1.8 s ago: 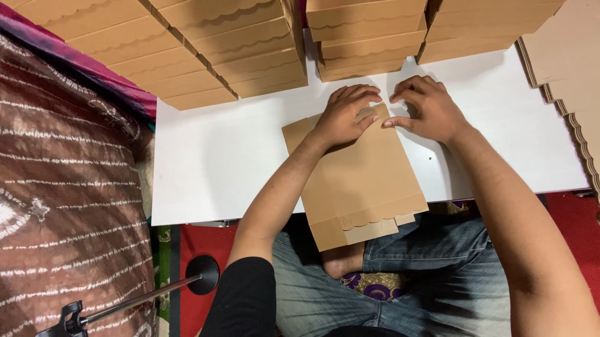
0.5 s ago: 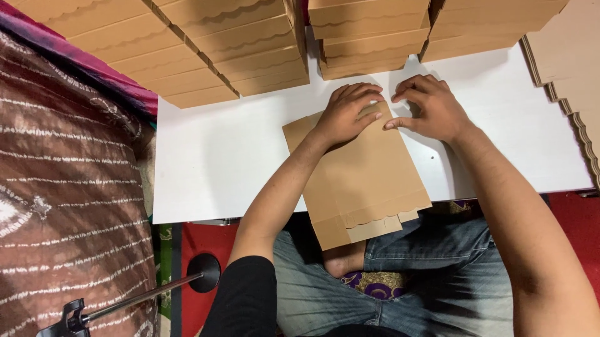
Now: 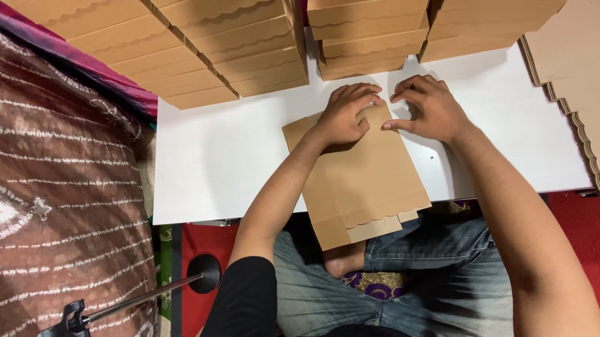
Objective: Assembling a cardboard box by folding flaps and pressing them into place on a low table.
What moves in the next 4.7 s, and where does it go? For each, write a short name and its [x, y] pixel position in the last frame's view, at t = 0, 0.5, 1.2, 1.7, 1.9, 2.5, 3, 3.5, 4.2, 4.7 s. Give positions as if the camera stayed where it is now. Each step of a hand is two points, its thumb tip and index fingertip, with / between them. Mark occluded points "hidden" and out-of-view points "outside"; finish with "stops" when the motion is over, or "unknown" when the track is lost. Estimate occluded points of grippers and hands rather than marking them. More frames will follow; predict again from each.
left hand: [365, 124]/[380, 106] [366, 122]/[375, 107] [366, 122]/[373, 107] [371, 120]/[374, 106] [374, 120]/[374, 106] [366, 123]/[373, 109] [373, 118]/[374, 106] stops
right hand: [384, 128]/[394, 104] [387, 117]/[394, 103] [388, 111]/[398, 91] stops

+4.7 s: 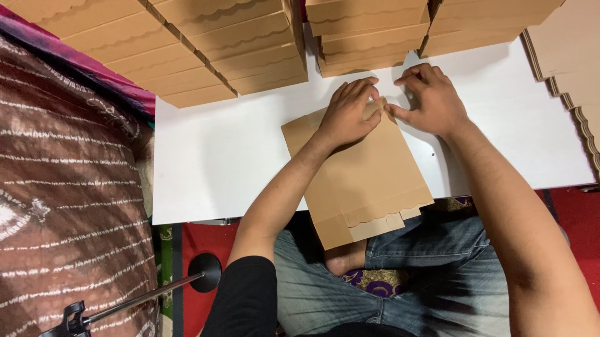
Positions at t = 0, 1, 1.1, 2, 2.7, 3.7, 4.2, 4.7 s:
left hand: [378, 116]/[375, 101] [374, 115]/[375, 100] [376, 115]/[375, 100] [372, 115]/[376, 99] [376, 114]/[376, 99] [375, 117]/[376, 99] [365, 121]/[378, 100] [361, 126]/[380, 100]

